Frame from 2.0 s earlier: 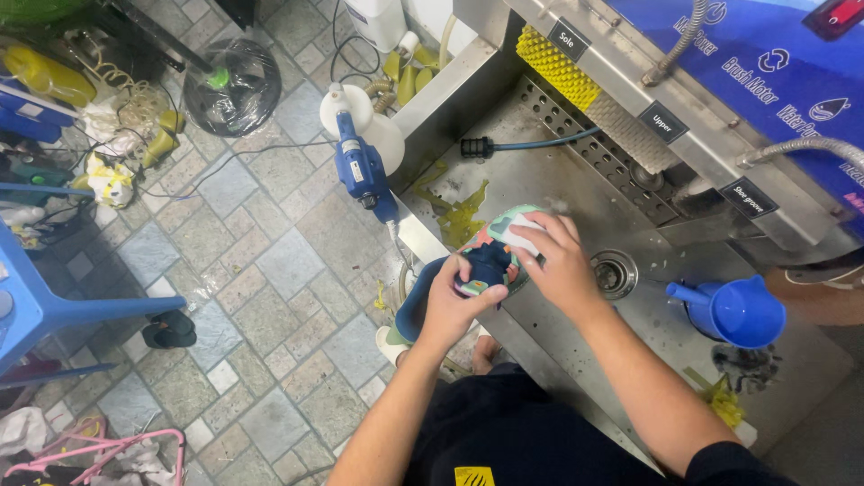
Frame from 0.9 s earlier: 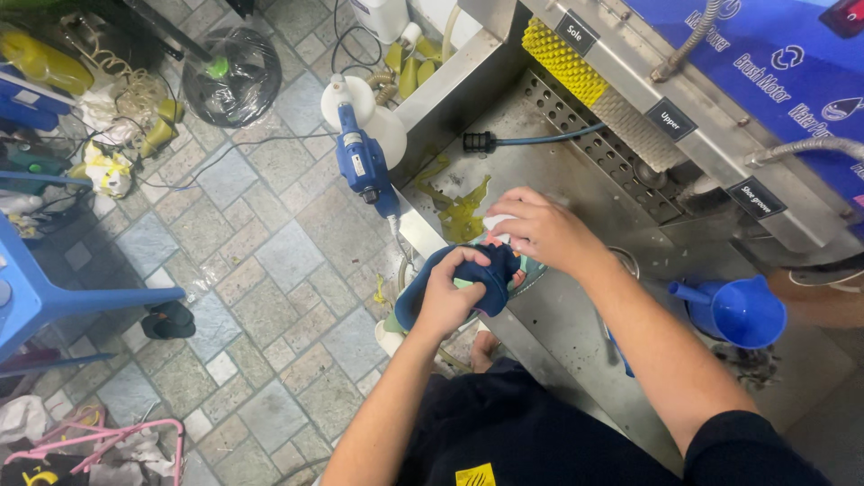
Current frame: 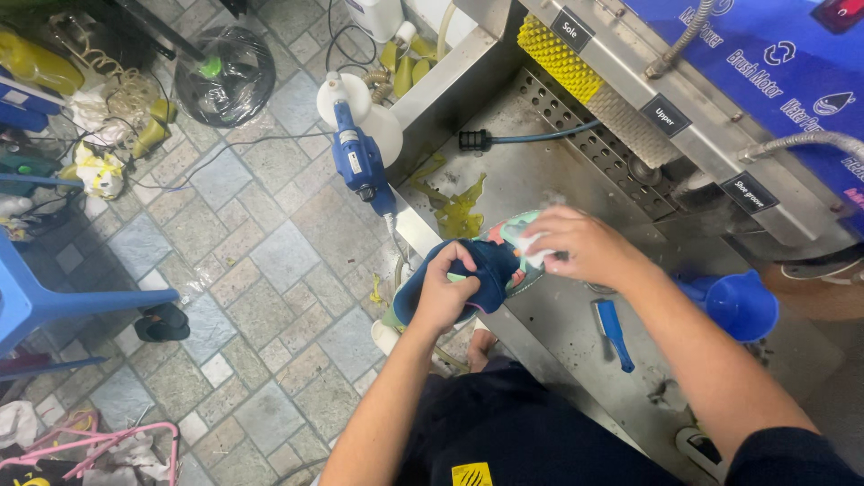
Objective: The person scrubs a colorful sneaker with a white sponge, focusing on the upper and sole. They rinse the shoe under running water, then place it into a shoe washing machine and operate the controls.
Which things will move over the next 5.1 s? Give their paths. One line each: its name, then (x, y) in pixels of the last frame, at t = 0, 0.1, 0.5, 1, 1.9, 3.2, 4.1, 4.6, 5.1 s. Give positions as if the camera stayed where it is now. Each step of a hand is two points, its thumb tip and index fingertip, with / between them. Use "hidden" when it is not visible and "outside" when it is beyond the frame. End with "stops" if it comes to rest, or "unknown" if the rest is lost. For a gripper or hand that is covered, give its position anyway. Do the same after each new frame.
mint green and coral sneaker: (479, 266) (481, 265) (478, 265) (483, 260) (485, 254) (489, 258) stops
white sponge: (535, 248) (516, 227) (548, 268) (547, 236) (465, 274) (567, 194) (575, 229) stops
left hand: (476, 282)/(469, 269) (476, 283)/(470, 269) (468, 278)/(470, 249) (483, 285)/(449, 230) (473, 287)/(455, 222) (501, 293)/(496, 253) (509, 302)/(496, 247) (508, 300)/(495, 266) (507, 300)/(497, 263)
right hand: (546, 262)/(531, 251) (530, 244)/(515, 233) (554, 278)/(539, 267) (540, 247)/(546, 225) (470, 297)/(469, 271) (561, 201)/(567, 183) (577, 244)/(566, 224) stops

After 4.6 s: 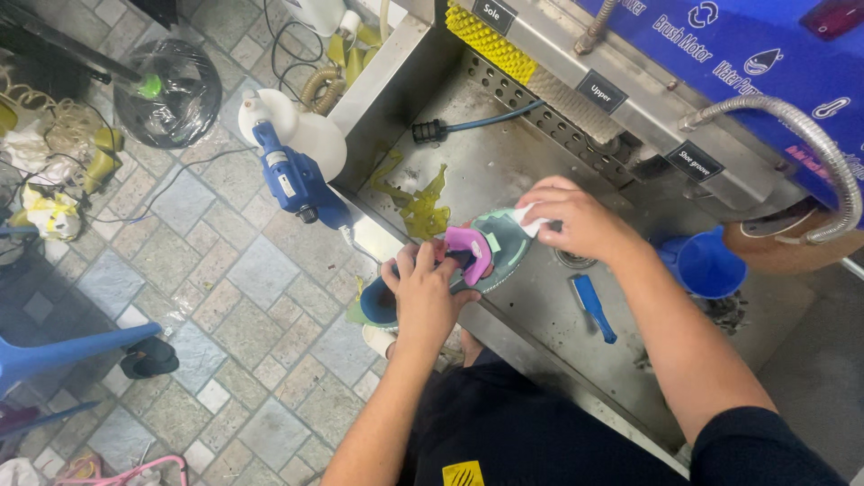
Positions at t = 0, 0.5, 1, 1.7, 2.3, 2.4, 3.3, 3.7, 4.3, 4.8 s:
mint green and coral sneaker: (462, 259) (457, 261) (462, 259) (461, 256) (462, 255) (462, 259) (452, 257) (445, 276) (425, 279) (419, 252)
white sponge: (532, 220) (533, 223) (512, 199) (522, 208) (508, 214) (521, 209) (549, 209) (513, 247) (433, 318) (429, 290)
left hand: (475, 300)/(458, 268) (474, 300)/(459, 265) (478, 299)/(462, 266) (478, 297)/(462, 262) (479, 299)/(463, 266) (479, 301)/(464, 266) (415, 323)/(406, 302) (416, 306)/(405, 278) (386, 341)/(386, 286) (404, 313)/(404, 286)
right hand: (541, 232)/(525, 221) (537, 231)/(525, 222) (511, 209)/(506, 196) (525, 224)/(513, 212) (531, 222)/(518, 217) (530, 220)/(517, 215) (543, 219)/(553, 200) (500, 255)/(510, 235) (425, 332)/(426, 309) (428, 306)/(419, 284)

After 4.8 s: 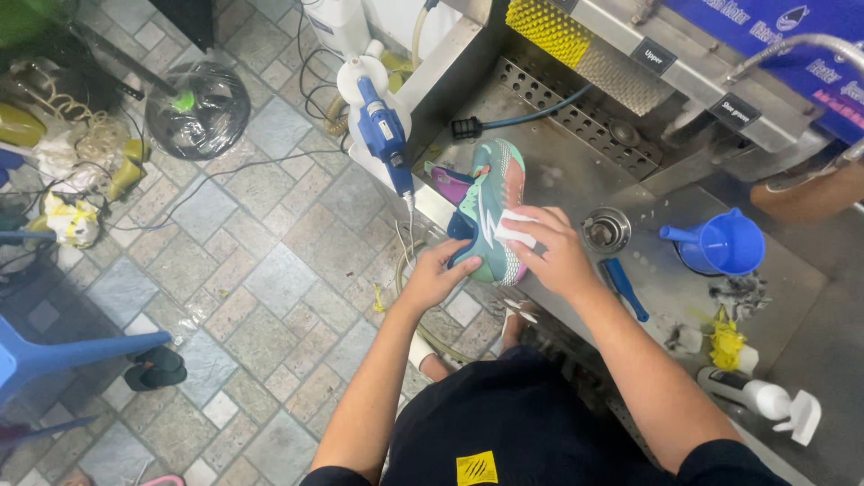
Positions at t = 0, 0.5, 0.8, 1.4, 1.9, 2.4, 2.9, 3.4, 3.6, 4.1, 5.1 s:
mint green and coral sneaker: (491, 208) (506, 212) (526, 235) (543, 257) (546, 244) (555, 249) (564, 254) (572, 253) (573, 247) (574, 249) (566, 260)
white sponge: (516, 229) (525, 197) (556, 239) (575, 255) (575, 256) (572, 271) (595, 235) (621, 244) (606, 272) (620, 263) (592, 235)
left hand: (479, 266)/(473, 244) (491, 263)/(485, 232) (523, 232)/(527, 213) (520, 236)/(546, 240) (544, 238)/(553, 225) (540, 231)/(554, 225) (546, 231)/(558, 228) (560, 231)/(566, 226) (562, 228)/(567, 228) (563, 231)/(570, 227) (550, 260)/(537, 229)
right hand: (513, 246)/(507, 223) (522, 209)/(520, 187) (555, 257)/(553, 234) (574, 272)/(566, 251) (573, 275)/(569, 254) (572, 285)/(564, 269) (591, 240)/(585, 223) (611, 251)/(611, 231) (599, 291)/(597, 267) (607, 279)/(609, 258) (593, 237)/(586, 226)

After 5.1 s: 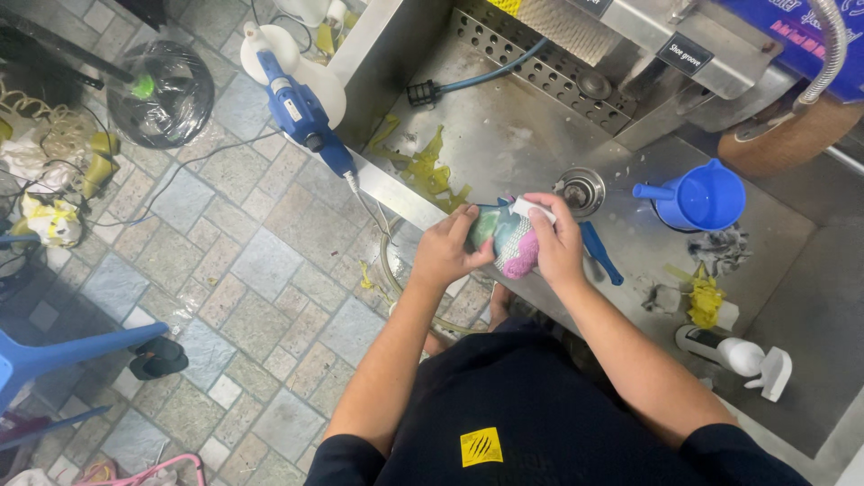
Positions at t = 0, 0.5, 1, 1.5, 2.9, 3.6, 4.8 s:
mint green and coral sneaker: (506, 238) (507, 240) (496, 233) (505, 231) (497, 255) (460, 220) (472, 210)
white sponge: (533, 209) (533, 214) (512, 232) (521, 248) (558, 218) (524, 188) (539, 209)
left hand: (491, 239)/(475, 208) (490, 244)/(476, 216) (508, 266)/(501, 230) (515, 280)/(512, 240) (462, 285)/(455, 266) (416, 249)/(410, 217) (462, 285)/(461, 252)
right hand: (533, 211)/(527, 199) (531, 216)/(525, 200) (508, 247)/(504, 223) (525, 268)/(512, 249) (548, 226)/(552, 207) (517, 202)/(524, 175) (523, 211)/(533, 187)

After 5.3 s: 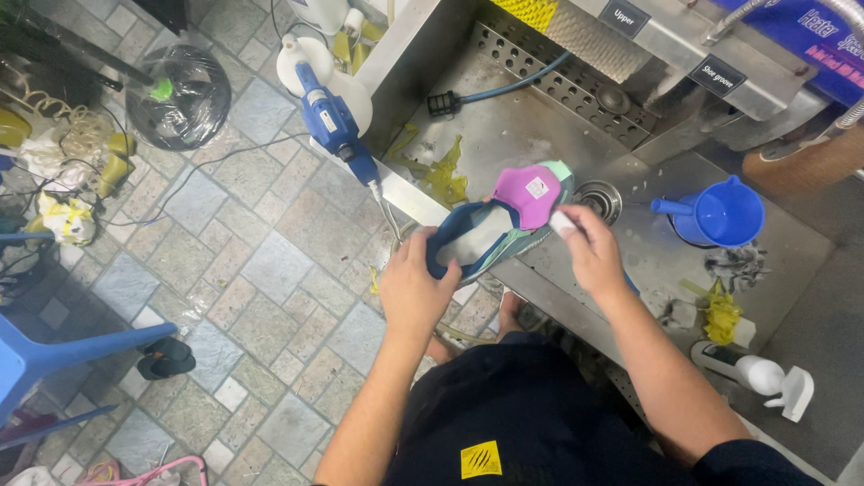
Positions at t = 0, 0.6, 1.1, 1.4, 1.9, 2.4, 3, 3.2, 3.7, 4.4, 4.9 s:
mint green and coral sneaker: (497, 220) (493, 230) (495, 230) (497, 224) (497, 218) (506, 215) (510, 213) (511, 209) (516, 217) stops
white sponge: (562, 223) (521, 229) (513, 218) (544, 205) (557, 200) (559, 202) (558, 219) (584, 199) (586, 185) (593, 178) (591, 196)
left hand: (457, 260)/(434, 227) (530, 248)/(494, 215) (499, 233)/(498, 209) (508, 235)/(509, 176) (523, 225)/(515, 184) (522, 219)/(518, 189) (527, 221)/(522, 192) (524, 224)/(517, 195) (501, 233)/(495, 219) (500, 222)/(494, 211) (511, 242)/(501, 198)
right hand: (567, 229)/(559, 207) (534, 239)/(522, 209) (507, 239)/(513, 210) (542, 228)/(550, 195) (546, 219)/(548, 194) (558, 224)/(560, 199) (558, 240)/(556, 215) (576, 216)/(580, 192) (576, 203)/(577, 182) (585, 187)/(595, 169) (579, 209)/(592, 185)

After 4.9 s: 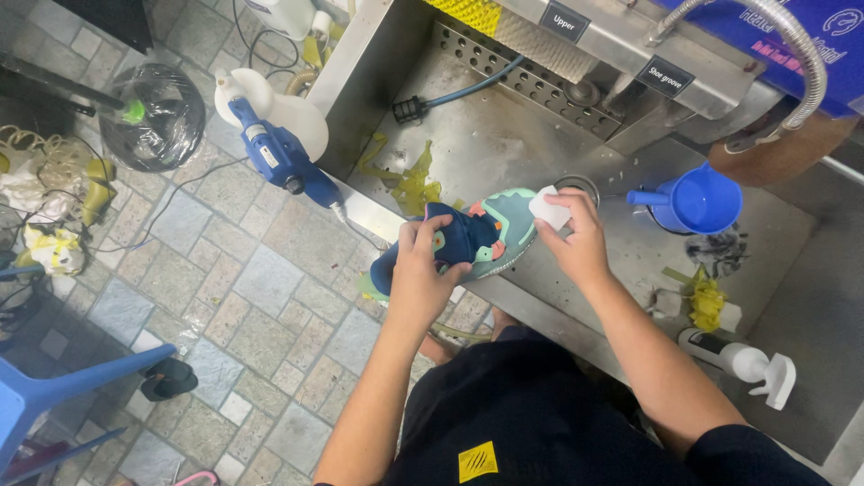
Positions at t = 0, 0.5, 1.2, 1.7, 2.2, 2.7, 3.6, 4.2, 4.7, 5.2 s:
mint green and coral sneaker: (466, 239) (463, 240) (466, 243) (462, 248) (456, 257) (438, 219) (445, 217) (430, 219) (458, 216) (474, 187)
white sponge: (549, 208) (547, 196) (551, 201) (555, 214) (550, 219) (547, 183) (452, 267) (435, 257) (638, 288) outside
left hand: (463, 266)/(448, 224) (430, 244)/(449, 224) (442, 245)/(432, 264) (440, 230)/(427, 252) (415, 264)/(399, 254) (434, 267)/(425, 264) (435, 279)/(420, 246) (427, 299)/(394, 238) (439, 292)/(416, 231) (436, 255)/(423, 205)
right hand: (539, 221)/(549, 196) (533, 210)/(552, 189) (522, 228)/(543, 179) (520, 230)/(532, 201) (517, 238)/(530, 212) (518, 196)/(532, 168) (446, 285)/(449, 261) (439, 274)/(429, 244) (665, 305)/(663, 300) outside

